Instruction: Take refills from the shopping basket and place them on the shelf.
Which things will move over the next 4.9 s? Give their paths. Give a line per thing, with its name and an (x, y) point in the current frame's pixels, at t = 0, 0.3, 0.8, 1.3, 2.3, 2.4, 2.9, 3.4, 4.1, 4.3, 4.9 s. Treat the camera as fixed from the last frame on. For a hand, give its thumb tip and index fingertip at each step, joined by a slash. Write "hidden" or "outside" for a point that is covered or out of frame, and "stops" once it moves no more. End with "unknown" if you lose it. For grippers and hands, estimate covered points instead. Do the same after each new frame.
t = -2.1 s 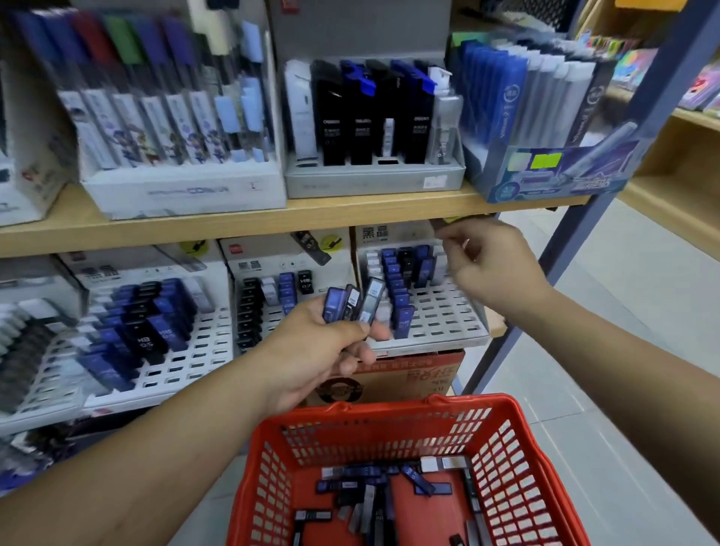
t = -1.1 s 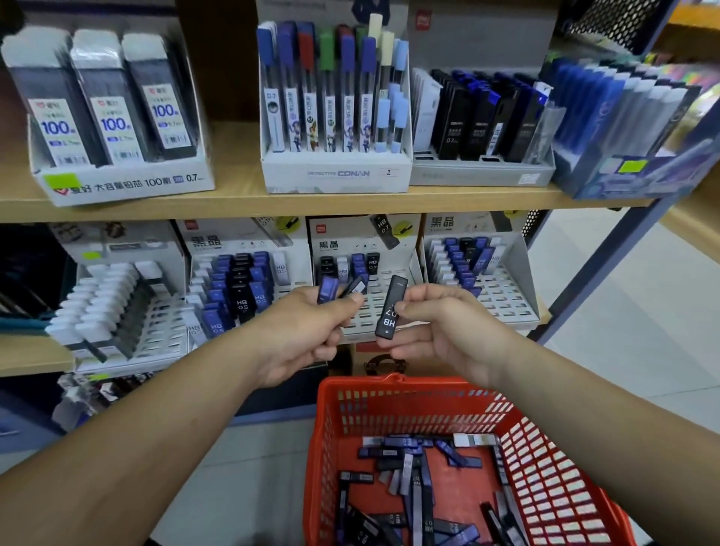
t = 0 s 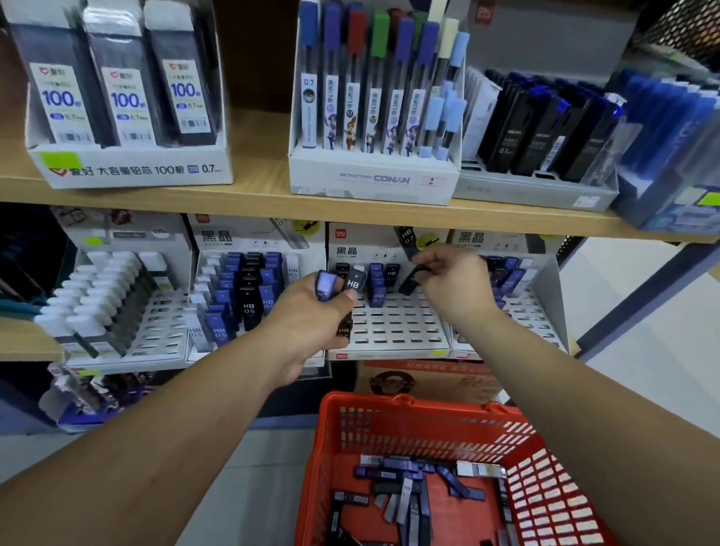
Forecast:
black HB 0.7 refill case: (412, 280) (401, 274) (393, 277) (394, 278) hidden hidden hidden hidden hidden hidden hidden
black HB 0.7 refill case: (352, 290) (362, 292) (359, 290) (374, 290) (394, 283) stops
blue refill case: (325, 286) (333, 289) (327, 287) (336, 291) (356, 296) (359, 295) (379, 292) (374, 300) (376, 297) (378, 292) (376, 298)
left hand: (354, 289)/(351, 287) (364, 293)/(364, 285) (363, 296)/(356, 293) (375, 298)/(370, 293) (363, 283)/(360, 280) (365, 284)/(358, 278) (379, 289)/(382, 280) (373, 288)/(378, 280) (377, 298)/(381, 292) (382, 304)/(385, 283) (428, 520)/(408, 500)
right hand: (422, 276)/(412, 265) (412, 273)/(401, 265) (403, 275)/(398, 270) (410, 280)/(392, 258) (413, 278)/(402, 276) (409, 280)/(399, 279) (409, 280)/(409, 290) (418, 342)/(423, 358) (416, 332)/(417, 338) (423, 353)/(429, 364) (488, 499)/(493, 496)

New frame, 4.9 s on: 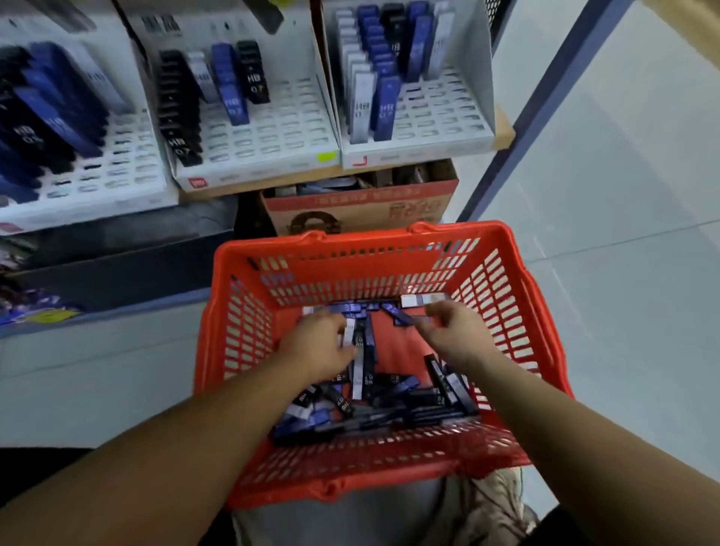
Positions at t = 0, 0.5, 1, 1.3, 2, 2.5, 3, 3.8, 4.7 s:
long clear refill case: hidden hidden hidden hidden hidden (346, 367) (337, 354) (218, 212) (262, 107)
black HB 0.5 refill case: hidden hidden hidden hidden hidden hidden (340, 289) (184, 107) (201, 147)
white HB 0.7 refill case: hidden hidden hidden hidden hidden hidden hidden (122, 258) (146, 246)
bunch of blue and white refill cases: (423, 301) (412, 300) (415, 350) (416, 350) (411, 319) (411, 326) (405, 293) (259, 163) (380, 65)
left hand: (359, 347)/(342, 335) (367, 351)/(334, 297) (363, 346)/(333, 316) (362, 344)/(333, 325) (356, 345)/(334, 335) (360, 331)/(351, 337) (356, 300)/(350, 310) (200, 93)/(222, 146) (199, 97)/(230, 154)
right hand: (416, 319)/(424, 317) (405, 323)/(421, 290) (396, 363)/(419, 318) (407, 358)/(420, 326) (405, 323)/(410, 322) (388, 315)/(393, 327) (374, 286)/(381, 310) (192, 195)/(227, 189) (303, 72)/(321, 79)

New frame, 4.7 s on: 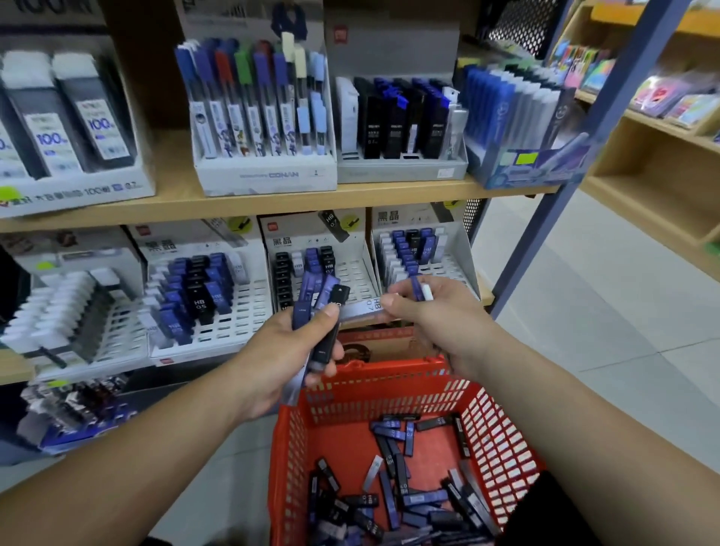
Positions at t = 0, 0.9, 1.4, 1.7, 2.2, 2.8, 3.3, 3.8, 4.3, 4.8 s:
long clear refill case: (362, 307) (329, 294) (432, 278) (459, 251) (452, 252) hidden hidden hidden hidden (441, 249)
black HB 0.5 refill case: (330, 326) (262, 340) (370, 303) (399, 290) (404, 288) (413, 285) (410, 281) (416, 272) (398, 275) (412, 284)
blue HB 0.5 refill case: (302, 317) (239, 330) (354, 291) (378, 280) (380, 278) (386, 280) (375, 273) (378, 275) (375, 283) (381, 291)
white HB 0.7 refill case: (296, 381) (219, 402) (334, 350) (366, 337) (376, 328) (375, 331) (376, 327) (368, 330) (363, 343) (362, 353)
bunch of blue and white refill cases: (422, 293) (382, 261) (487, 260) (495, 243) (476, 241) (469, 233) (457, 248) (450, 237) (452, 280) (441, 285)
left hand: (337, 307)/(339, 327) (270, 329)/(268, 341) (380, 290)/(378, 296) (407, 278)/(404, 289) (413, 278)/(412, 292) (420, 275)/(415, 287) (410, 263)/(412, 285) (416, 269)/(413, 288) (423, 291)/(415, 299) (424, 311)/(420, 311)
right hand: (386, 295)/(391, 294) (356, 265)/(360, 262) (462, 257)/(465, 254) (479, 240)/(479, 234) (463, 241)/(462, 239) (437, 229)/(440, 243) (427, 255)/(424, 259) (418, 239)/(413, 242) (441, 233)/(437, 257) (445, 254)/(444, 262)

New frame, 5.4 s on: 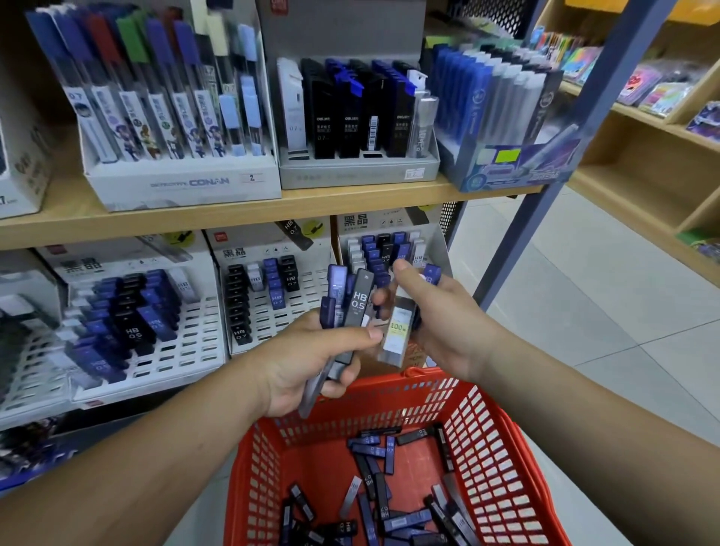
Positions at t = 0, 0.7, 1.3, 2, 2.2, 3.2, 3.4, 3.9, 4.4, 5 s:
black HB 0.5 refill case: (356, 310) (369, 325) (372, 331) (369, 357) (381, 367) (372, 352) (358, 356) (354, 359) (358, 368) (332, 397)
blue HB 0.5 refill case: (327, 315) (339, 325) (275, 322) (274, 290) (275, 290) (255, 334) (248, 341) (266, 349) (275, 340) (248, 363)
white HB 0.7 refill case: (313, 391) (313, 403) (266, 396) (312, 344) (323, 336) (276, 327) (272, 321) (281, 355) (271, 362) (260, 371)
white refill case: hidden hidden hidden hidden hidden (340, 296) (331, 306) (324, 308) (313, 323) hidden
bunch of blue and white refill cases: (407, 306) (404, 311) (390, 304) (375, 312) (379, 313) (364, 321) (360, 303) (345, 297) (336, 312) (305, 338)
left hand: (385, 339)/(388, 338) (396, 363)/(384, 368) (332, 321)/(341, 342) (301, 250)/(314, 288) (297, 248)/(311, 283) (277, 269)/(300, 317) (268, 276)/(298, 321) (299, 327)/(305, 347) (312, 363)/(299, 365) (250, 405)/(260, 390)
right hand: (396, 263)/(386, 289) (351, 295)/(360, 304) (352, 280)/(343, 295) (339, 307)/(326, 327) (344, 325)/(332, 325) (328, 318)/(311, 293) (312, 318)/(304, 288) (288, 304)/(295, 295) (285, 331)/(284, 321) (259, 361)/(244, 358)

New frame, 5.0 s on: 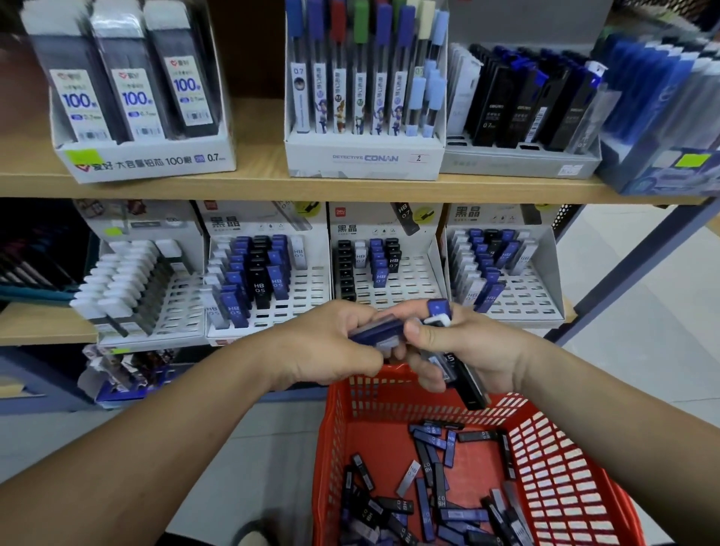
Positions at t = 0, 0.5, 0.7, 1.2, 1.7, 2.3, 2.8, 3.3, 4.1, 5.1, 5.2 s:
black HB 0.5 refill case: (464, 377) (472, 372) (475, 374) (462, 368) (465, 362) (468, 357) (451, 339) (446, 332) (438, 333) (443, 348) (442, 345)
blue HB 0.5 refill case: (376, 331) (348, 289) (339, 278) (330, 263) (352, 242) (355, 243) (361, 244) (360, 259) (362, 250) (386, 265) (369, 254)
white HB 0.7 refill case: (388, 340) (385, 323) (385, 311) (385, 290) (365, 262) (365, 264) (367, 267) hidden hidden hidden hidden
white refill case: hidden hidden hidden hidden hidden hidden (436, 300) (393, 274) (369, 268) hidden hidden
blue HB 0.7 refill case: hidden hidden hidden hidden hidden hidden hidden hidden (425, 318) (411, 316) (397, 291)
bunch of blue and white refill cases: (440, 317) (446, 314) (449, 312) (443, 306) (422, 304) (450, 302) (451, 284) (442, 277) (448, 287) (433, 290) (434, 288)
left hand: (374, 369)/(386, 358) (382, 304)/(379, 319) (369, 285)/(374, 301) (364, 289)/(358, 279) (359, 252)/(362, 245) (357, 253)/(362, 246) (372, 257)/(363, 257) (393, 280)/(378, 276) (364, 259)/(370, 256) (413, 278)/(398, 288) (392, 267)/(385, 274)
right hand: (400, 330)/(373, 326) (400, 328)/(397, 331) (404, 326)/(403, 330) (401, 322)/(406, 319) (394, 301)/(396, 299) (417, 299)/(417, 305) (413, 279)/(412, 282) (399, 276)/(399, 281) (410, 298)/(401, 287) (393, 308)/(387, 298) (394, 301)/(388, 296)

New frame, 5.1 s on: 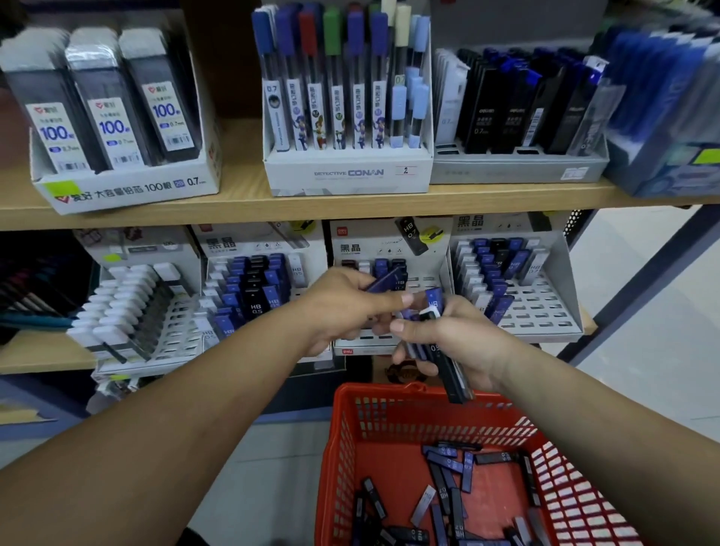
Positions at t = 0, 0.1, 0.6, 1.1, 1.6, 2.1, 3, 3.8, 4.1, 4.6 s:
black HB 0.5 refill case: (448, 369) (446, 366) (450, 357) (461, 364) (447, 362) (450, 345) (452, 343) (463, 359) (463, 349) (478, 353)
blue HB 0.5 refill case: (384, 281) (366, 271) (336, 254) (359, 270) (375, 262) (374, 280) (412, 303) (384, 309) (379, 303) (345, 289)
blue HB 0.7 refill case: (412, 335) (397, 309) (406, 299) (415, 306) (399, 306) (384, 305) hidden hidden hidden (385, 304)
dark blue refill case: hidden hidden hidden hidden hidden hidden (446, 314) (403, 316) (412, 301) (414, 300)
bunch of blue and white refill cases: (434, 306) (436, 304) (449, 301) (459, 304) (443, 302) (468, 301) (487, 298) (467, 301) (472, 294) (474, 289)
left hand: (412, 294)/(397, 305) (390, 283)/(384, 291) (354, 267)/(352, 261) (363, 283)/(361, 284) (391, 272)/(392, 274) (380, 294)/(376, 291) (446, 325)/(428, 328) (400, 330)/(400, 323) (396, 314)/(386, 324) (357, 285)/(364, 309)
right hand: (392, 327)/(386, 316) (393, 320)/(388, 314) (405, 311)/(411, 309) (411, 318)/(422, 310) (393, 317)/(407, 311) (424, 302)/(421, 299) (445, 269)/(428, 288) (421, 296)/(415, 309) (426, 284)/(419, 299) (434, 294)/(434, 294)

